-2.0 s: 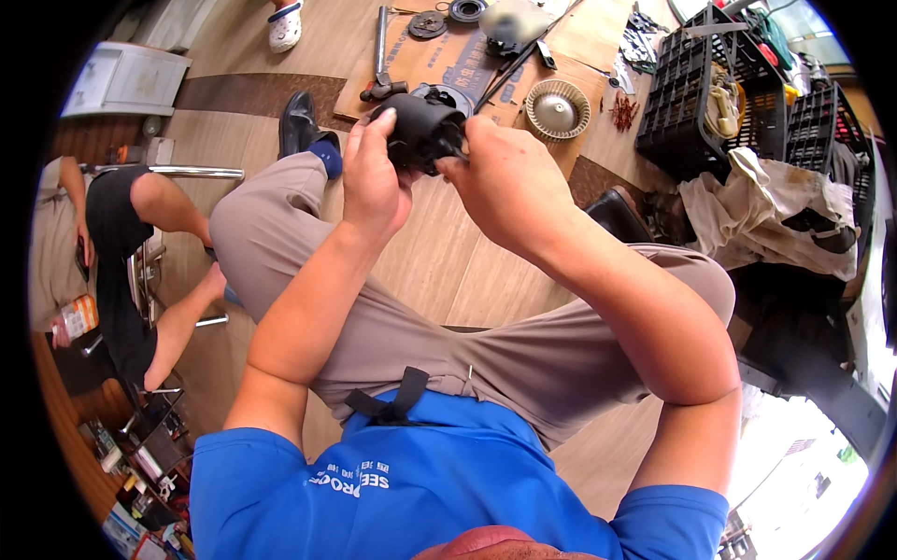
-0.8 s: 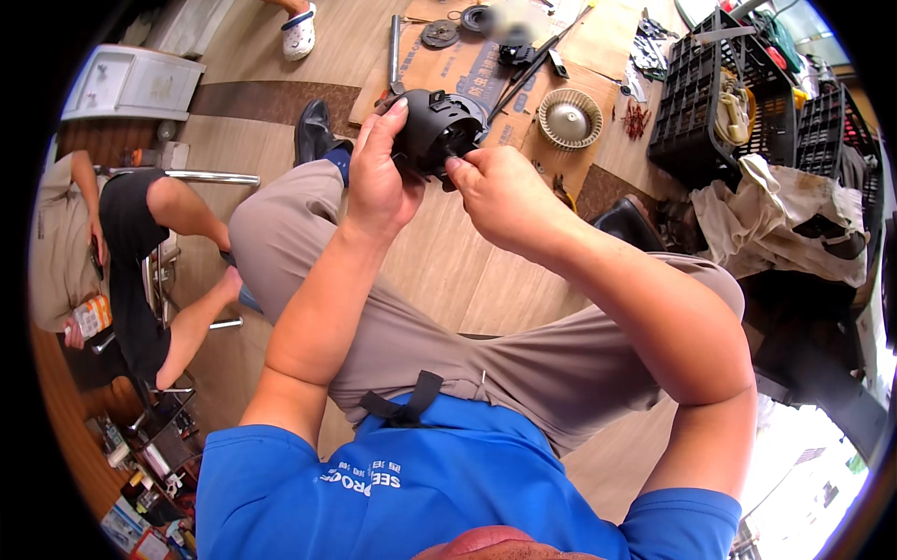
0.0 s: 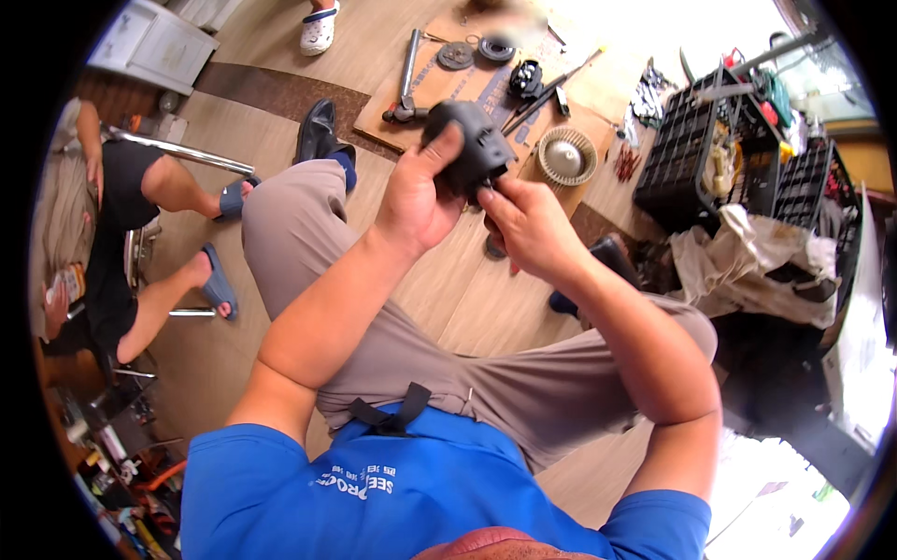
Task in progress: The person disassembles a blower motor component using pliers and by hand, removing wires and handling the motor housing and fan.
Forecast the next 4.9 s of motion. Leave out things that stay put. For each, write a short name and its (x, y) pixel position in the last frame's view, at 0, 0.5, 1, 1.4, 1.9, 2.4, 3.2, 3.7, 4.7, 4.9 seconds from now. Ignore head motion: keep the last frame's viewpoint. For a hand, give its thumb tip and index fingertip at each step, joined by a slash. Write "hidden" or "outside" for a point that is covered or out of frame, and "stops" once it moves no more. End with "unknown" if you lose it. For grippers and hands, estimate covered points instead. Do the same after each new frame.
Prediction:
black cylindrical motor housing: (464, 146) (471, 171) (471, 179) (435, 143) (451, 120) (438, 120) (410, 114) (410, 111) (414, 109) (421, 112)
motor rotor with steel shaft: hidden hidden hidden hidden hidden hidden (439, 159) (430, 149) (437, 140) (436, 143)
left hand: (450, 128)/(472, 118) (500, 194)/(453, 124) (513, 229)/(437, 128) (445, 141)/(427, 106) (428, 104)/(459, 101) (422, 94)/(434, 93) (383, 87)/(419, 92) (386, 93)/(422, 95) (378, 91)/(415, 90) (392, 96)/(430, 98)
right hand: (482, 192)/(485, 219) (507, 218)/(498, 236) (482, 246)/(462, 204) (479, 200)/(475, 218) (462, 144)/(465, 161) (446, 151)/(444, 182) (453, 174)/(451, 201) (440, 175)/(432, 187) (444, 181)/(436, 183) (441, 185)/(436, 186)

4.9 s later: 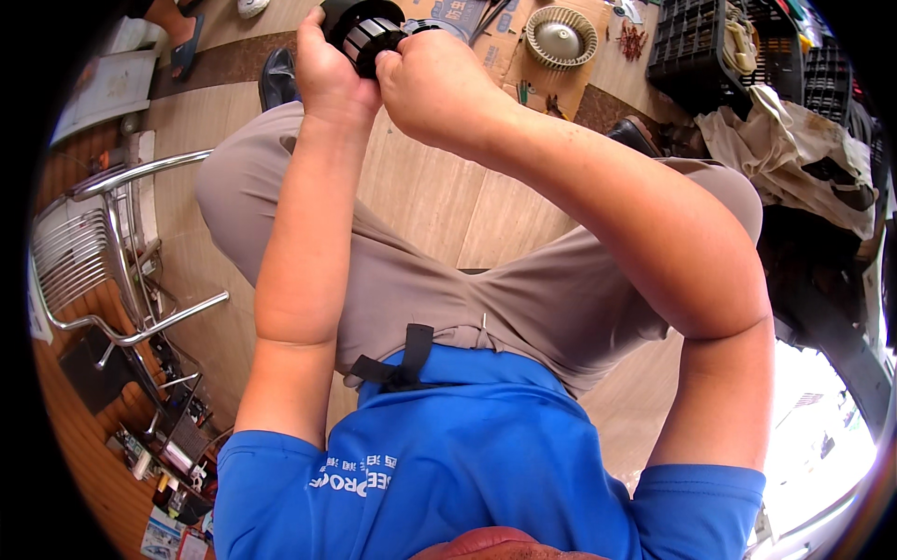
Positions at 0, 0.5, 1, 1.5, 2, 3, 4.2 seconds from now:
black cylindrical motor housing: (356, 21) (363, 21) (366, 26) (376, 29) (381, 17) (441, 100) (401, 48)
left hand: (316, 17)/(362, 3) (321, 8)/(360, 0) (325, 10)/(362, 5) (339, 5)/(381, 1) (364, 9)/(357, 6) (520, 151)/(384, 37) (450, 54)/(360, 10)
right hand: (392, 87)/(390, 91) (390, 79)/(393, 81) (385, 75)/(396, 73) (389, 58)/(404, 66) (415, 46)/(418, 59) (492, 124)/(479, 75) (489, 96)/(462, 98)

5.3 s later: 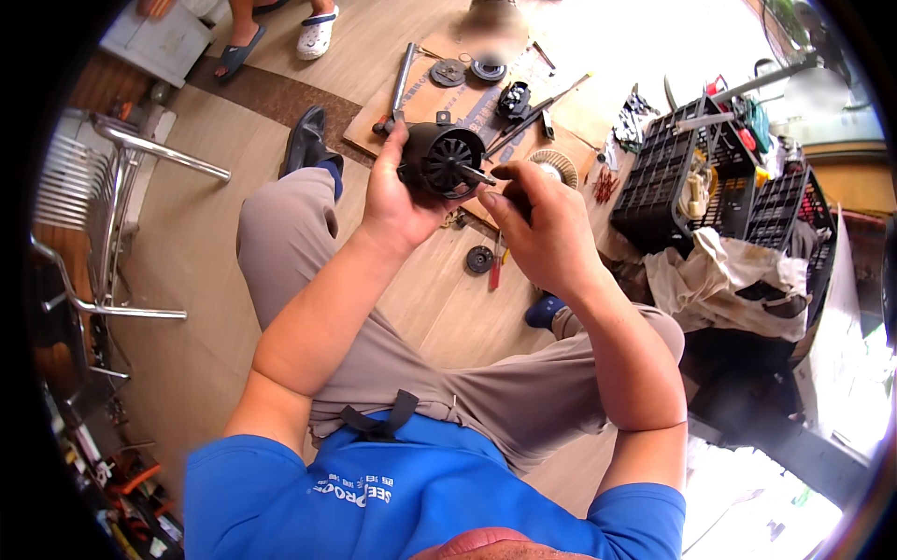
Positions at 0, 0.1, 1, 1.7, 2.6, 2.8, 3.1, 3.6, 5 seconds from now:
black cylindrical motor housing: (439, 158) (441, 161) (445, 165) (445, 168) (485, 197) (483, 199) (450, 165) (449, 140) (446, 142)
motor rotor with steel shaft: (451, 162) (452, 165) (466, 172) hidden hidden hidden hidden hidden (469, 141)
left hand: (398, 125)/(450, 124) (397, 126)/(449, 126) (416, 125)/(458, 135) (435, 134)/(441, 136) (513, 229)/(479, 154) (510, 230)/(476, 156) (489, 180)/(438, 118) (458, 129)/(438, 99) (401, 113)/(452, 111)
right hand: (487, 198)/(500, 182) (485, 198)/(503, 182) (476, 182)/(490, 186) (475, 187)/(485, 186) (480, 220)/(471, 204) (481, 223)/(470, 209) (490, 210)/(475, 201) (487, 180)/(482, 185) (483, 157)/(496, 159)

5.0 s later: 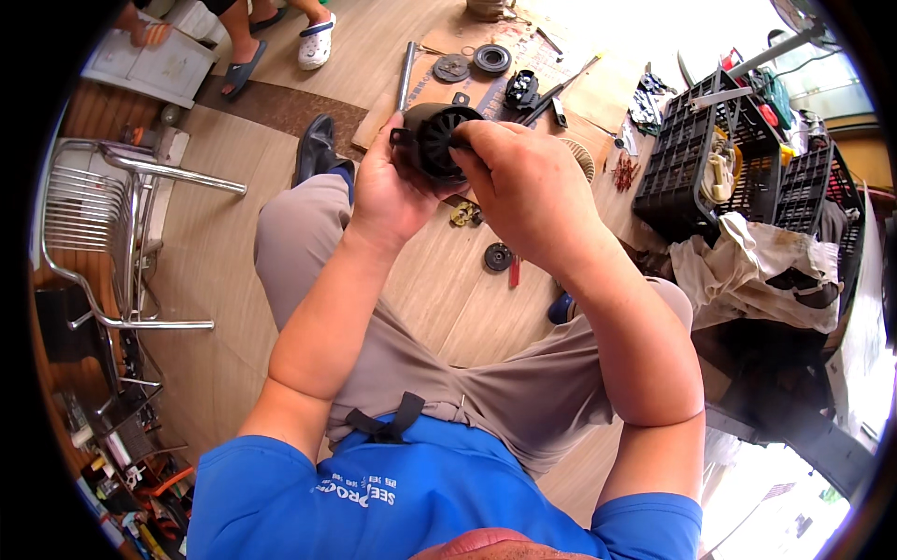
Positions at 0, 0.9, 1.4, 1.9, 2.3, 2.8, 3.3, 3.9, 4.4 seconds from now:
black cylindrical motor housing: (435, 143) (423, 145) (429, 150) (448, 147) (454, 161) (432, 154) (420, 145) (442, 156) (433, 152)
left hand: (386, 119)/(437, 110) (380, 107)/(412, 108) (390, 109)/(422, 115) (479, 157)/(419, 98) (497, 190)/(430, 111) (461, 142)/(416, 112) (417, 123)/(414, 102) (488, 182)/(426, 119) (479, 179)/(418, 115)
right hand: (462, 158)/(478, 157) (442, 164)/(459, 172) (446, 168)/(463, 176) (492, 171)/(467, 146) (477, 185)/(470, 162) (481, 181)/(479, 199) (462, 182)/(462, 183) (462, 181)/(449, 169) (463, 186)/(444, 170)

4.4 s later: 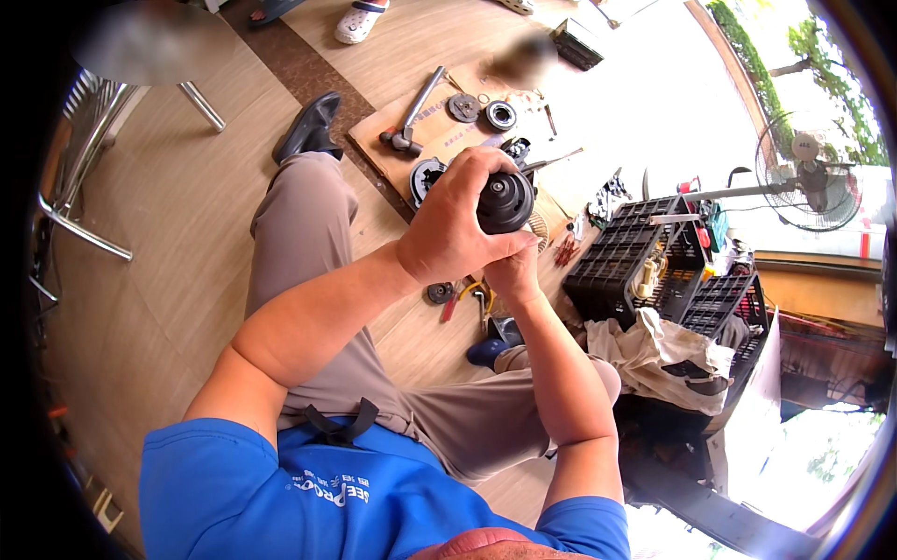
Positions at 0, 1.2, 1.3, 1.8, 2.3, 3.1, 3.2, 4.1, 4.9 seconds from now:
black cylindrical motor housing: (503, 200) (474, 199) (475, 203) (459, 215) (406, 162) (440, 182) (439, 184) (450, 203) (447, 212)
motor rotor with steel shaft: hidden (469, 201) (469, 207) (424, 248) (378, 190) (411, 213) (411, 215) (428, 238) (427, 253)
left hand: (525, 236)/(512, 169) (443, 147)/(490, 167) (447, 149)/(491, 170) (426, 152)/(470, 180) (395, 122)/(444, 137) (421, 130)/(484, 162) (422, 133)/(483, 163) (432, 146)/(488, 178) (437, 156)/(463, 174)
right hand: (481, 228)/(474, 209) (475, 248)/(520, 180) (473, 250)/(516, 183) (453, 275)/(506, 217) (417, 366)/(409, 336) (421, 375)/(418, 357) (424, 373)/(421, 356) (426, 380)/(423, 363) (430, 375)/(424, 352)

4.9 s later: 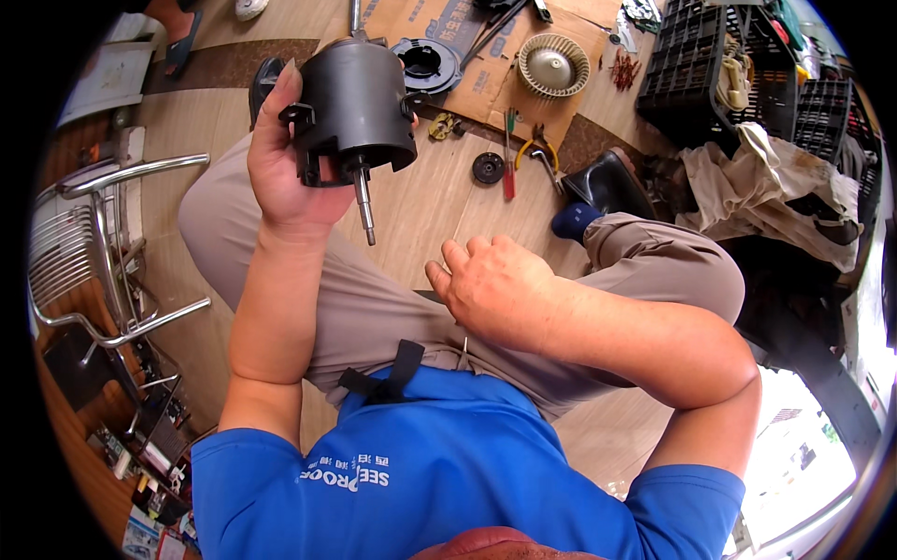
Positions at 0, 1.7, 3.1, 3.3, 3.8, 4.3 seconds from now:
black cylindrical motor housing: (353, 109) (392, 124) (393, 117) (355, 113) (359, 121) (379, 117)
motor rotor with steel shaft: (359, 171) hidden hidden (408, 161) hidden hidden
left hand: (267, 78)/(358, 52) (456, 164)/(343, 46) (300, 60)/(373, 47) (285, 69)/(341, 47) (277, 81)/(336, 49) (304, 73)/(361, 51)
right hand: (463, 298)/(451, 268) (449, 190)/(449, 192) (434, 183)/(447, 178) (410, 190)/(436, 174) (413, 184)/(430, 176) (437, 178)/(446, 175)

